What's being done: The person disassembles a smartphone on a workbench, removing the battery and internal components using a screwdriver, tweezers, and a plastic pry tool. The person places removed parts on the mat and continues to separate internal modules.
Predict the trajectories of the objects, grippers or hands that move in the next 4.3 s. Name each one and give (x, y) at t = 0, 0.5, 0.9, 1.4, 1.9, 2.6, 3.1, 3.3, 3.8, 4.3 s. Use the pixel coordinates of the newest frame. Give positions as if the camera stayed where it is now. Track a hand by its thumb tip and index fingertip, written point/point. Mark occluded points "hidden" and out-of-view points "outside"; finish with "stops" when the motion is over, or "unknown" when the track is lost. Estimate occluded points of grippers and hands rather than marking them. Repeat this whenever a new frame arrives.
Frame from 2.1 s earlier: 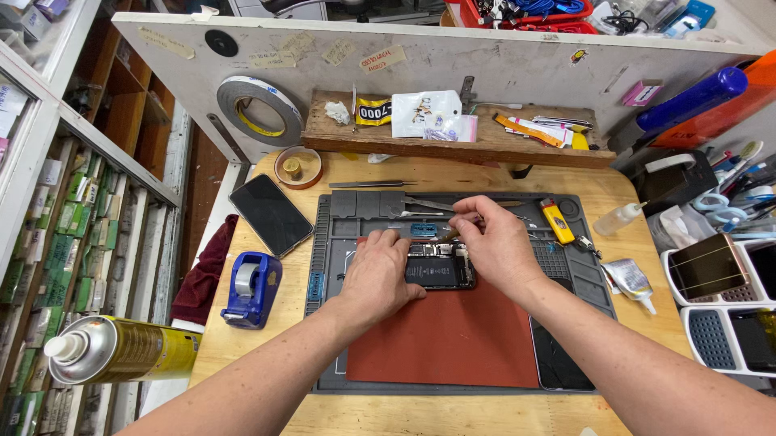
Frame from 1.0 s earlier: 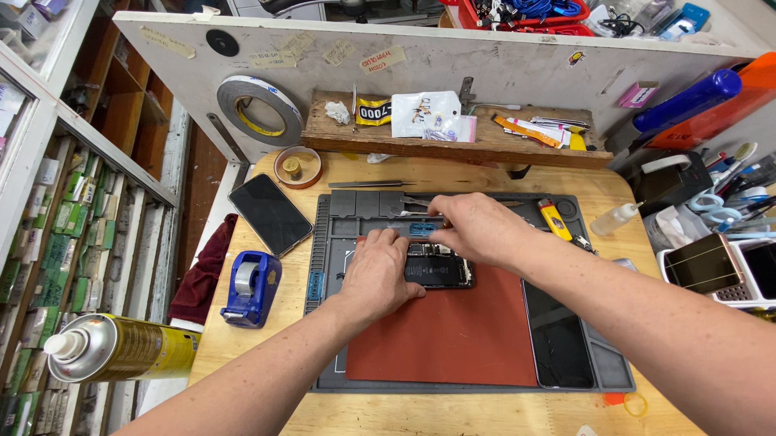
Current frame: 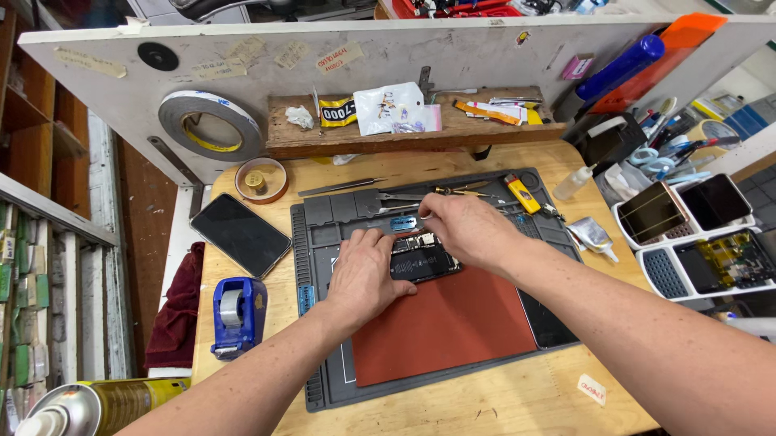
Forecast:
gold precision screwdriver with purple cap: hidden (419, 225) (445, 218) (438, 228) (447, 230) (455, 222) (446, 224) (434, 229) (420, 239) (449, 245)
left hand: (411, 295)/(392, 238) (408, 260)/(382, 221) (408, 247)/(401, 237) (402, 242)/(400, 245) (328, 231)/(327, 230) (382, 281)/(355, 245) (387, 299)/(361, 244) stops
right hand: (424, 219)/(425, 214) (434, 217)/(426, 204) (461, 205)/(455, 198) (454, 213)/(449, 210) (462, 217)/(456, 213) (462, 214)/(458, 200) (452, 216)/(447, 204) (438, 223)/(432, 213) (422, 229)/(419, 218) (455, 234)/(451, 231)

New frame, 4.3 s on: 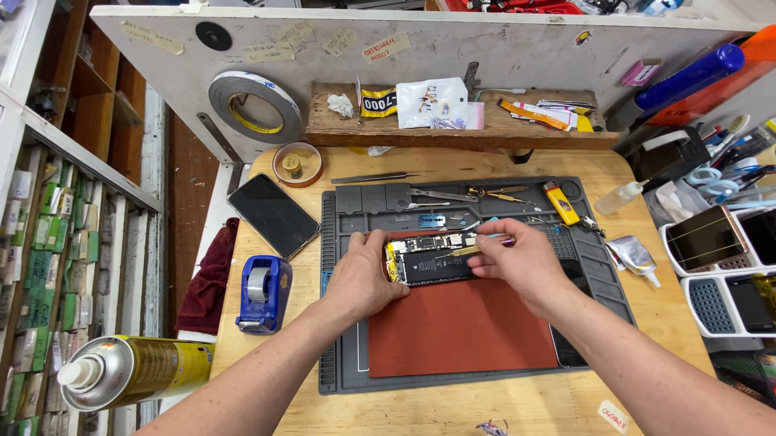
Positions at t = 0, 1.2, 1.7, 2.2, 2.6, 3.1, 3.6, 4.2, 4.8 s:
opened smartphone with exposed battery: (433, 260) (421, 261) (421, 260) (408, 263) (415, 265) (418, 263) (424, 265) (427, 267) (416, 263)
gold precision screwdriver with purple cap: (473, 248) (426, 236) (425, 236) hidden hidden hidden hidden hidden hidden
left hand: (406, 295)/(385, 239) (403, 295)/(382, 238) (403, 296)/(384, 239) (403, 295)/(384, 238) (402, 295)/(384, 240) (405, 294)/(385, 239) (403, 295)/(397, 236) (401, 295)/(404, 235) (393, 291)/(406, 230)
right hand: (480, 238)/(476, 234) (430, 226)/(427, 218) (430, 226)/(427, 216) (411, 233)/(406, 221) (407, 231)/(414, 215) (414, 225)/(408, 213) (410, 229)/(414, 223) stops

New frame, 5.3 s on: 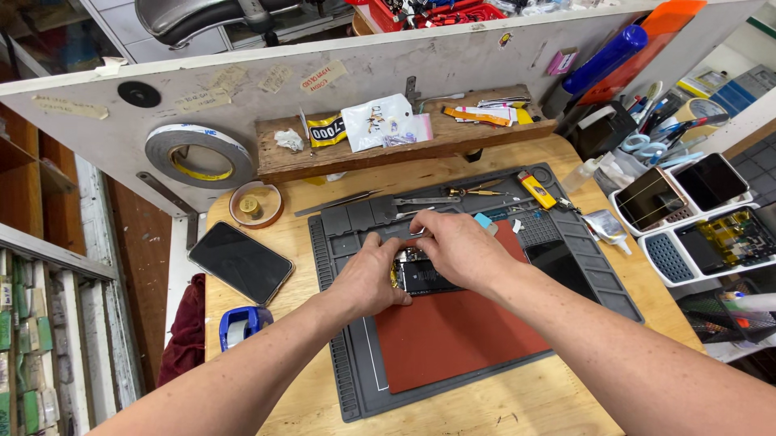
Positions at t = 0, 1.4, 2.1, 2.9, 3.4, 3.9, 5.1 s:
opened smartphone with exposed battery: (426, 275) (466, 263) stops
gold precision screwdriver with purple cap: hidden (449, 235) (474, 230) (502, 234) (499, 236) (499, 242) (499, 296)
left hand: (407, 307)/(406, 243) (437, 264)/(426, 243) (418, 244)/(413, 246) (369, 235)/(369, 231) (452, 234)/(455, 220) (480, 241)/(477, 252) (474, 308)/(478, 322)
right hand: (421, 240)/(417, 229) (464, 232)/(454, 217) (482, 229)/(474, 216) (510, 231)/(505, 219) (518, 226)/(513, 235) (524, 230)/(521, 238) (501, 289)/(499, 296)

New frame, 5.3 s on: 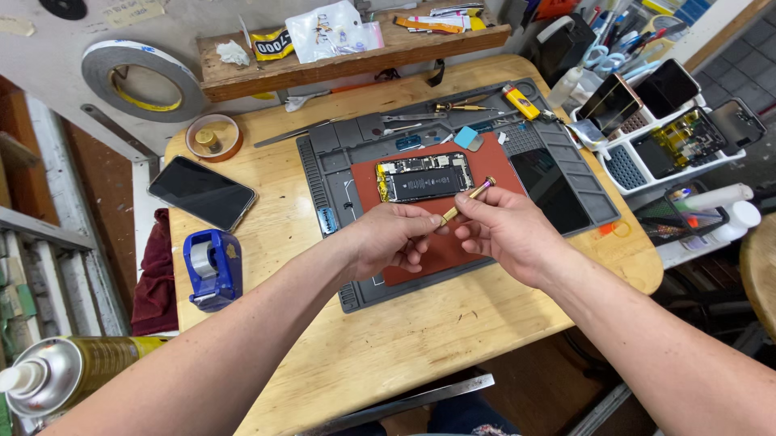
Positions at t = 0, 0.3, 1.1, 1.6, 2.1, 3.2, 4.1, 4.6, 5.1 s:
opened smartphone with exposed battery: (424, 179) (424, 179) (443, 179) (431, 181) (422, 182) (433, 177) stops
gold precision screwdriver with purple cap: (461, 206) (485, 193) (518, 151) (465, 140) (440, 142) (449, 137) (504, 204) (519, 208) (519, 208)
left hand: (437, 219)/(442, 233) (452, 208)/(456, 223) (412, 180)/(406, 184) (415, 220)/(375, 158) (409, 215)/(368, 160) (406, 213)/(374, 163) stops
right hand: (463, 198)/(461, 208) (475, 187)/(475, 196) (489, 148)/(483, 155) (447, 145)/(454, 139) (431, 148)/(434, 142) (446, 137)/(448, 132) (491, 190)/(475, 172) (487, 194)/(481, 168) (454, 165)/(445, 135)

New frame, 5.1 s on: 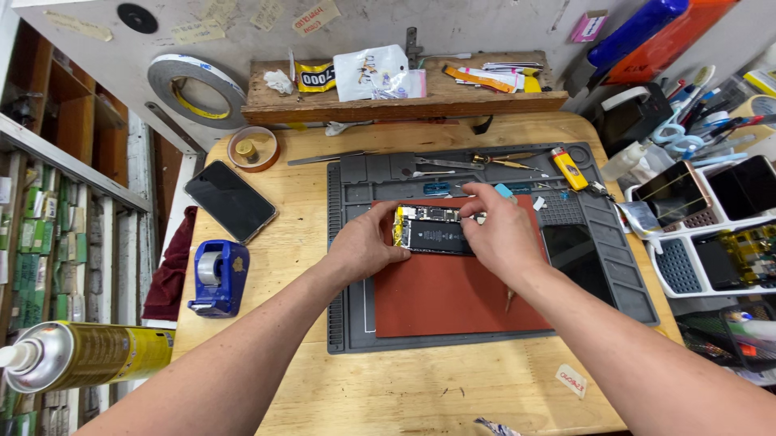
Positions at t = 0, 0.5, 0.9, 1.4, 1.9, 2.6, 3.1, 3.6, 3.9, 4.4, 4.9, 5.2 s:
opened smartphone with exposed battery: (439, 231) (429, 231) (428, 233) (435, 233) (447, 232) (458, 229) (458, 229) (466, 233) (448, 246) stops
flat silver pry tool: (449, 162) (449, 162) (449, 162) (449, 162) (449, 162) (455, 162) (515, 209) (531, 233) (535, 227) (508, 206) (493, 205) (502, 211)
left hand: (407, 257)/(392, 201) (407, 258)/(390, 202) (406, 258)/(389, 203) (406, 257)/(393, 201) (435, 257)/(428, 224) (423, 161)/(427, 159) (482, 227)/(473, 221) (441, 257)/(446, 207) (455, 223)/(445, 229) (428, 234)/(432, 240) (423, 241)/(409, 239) (433, 256)/(413, 206)
right hand: (468, 220)/(466, 188) (458, 229)/(451, 203) (458, 225)/(450, 201) (466, 220)/(457, 190) (462, 257)/(472, 228) (506, 253)/(505, 249) (497, 207)/(493, 218) (532, 223)/(526, 240) (531, 222)/(522, 232) (502, 199)/(493, 207) (489, 200)/(478, 202) (500, 206)/(489, 208)

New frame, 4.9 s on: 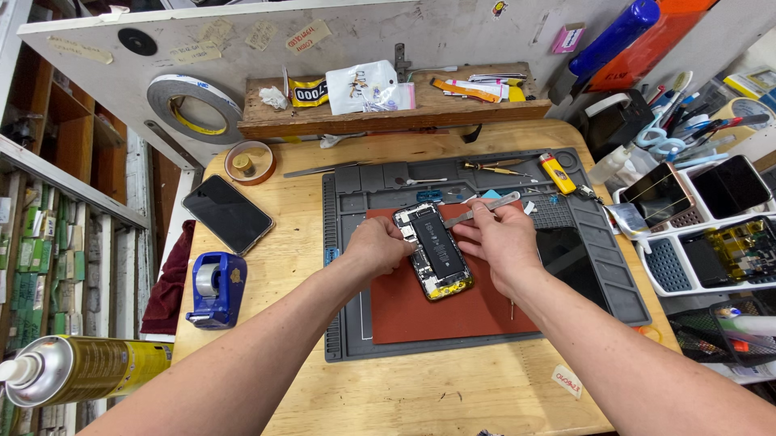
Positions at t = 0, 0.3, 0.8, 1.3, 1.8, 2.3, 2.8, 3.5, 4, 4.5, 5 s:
flat silver pry tool: (481, 210) (491, 216) (484, 214) (478, 214) (465, 215) (486, 221) (484, 219) (475, 205) (463, 206) (449, 214) (458, 215)
left hand: (415, 247)/(401, 245) (425, 261)/(404, 213) (413, 268)/(428, 239) (414, 268)/(427, 242) (417, 264)/(416, 221) (418, 264)/(411, 217) (424, 239)/(410, 219) (442, 231)/(397, 188) (427, 235)/(393, 193) (422, 243)/(387, 205) (426, 256)/(389, 201)
right hand: (477, 205)/(467, 207) (488, 210)/(477, 213) (481, 207)/(466, 209) (472, 208)/(461, 211) (456, 212)/(455, 215) (481, 217)/(473, 226) (479, 213)/(471, 219) (467, 202)/(455, 213) (456, 206)/(443, 214) (450, 209)/(437, 216) (463, 208)/(450, 217)

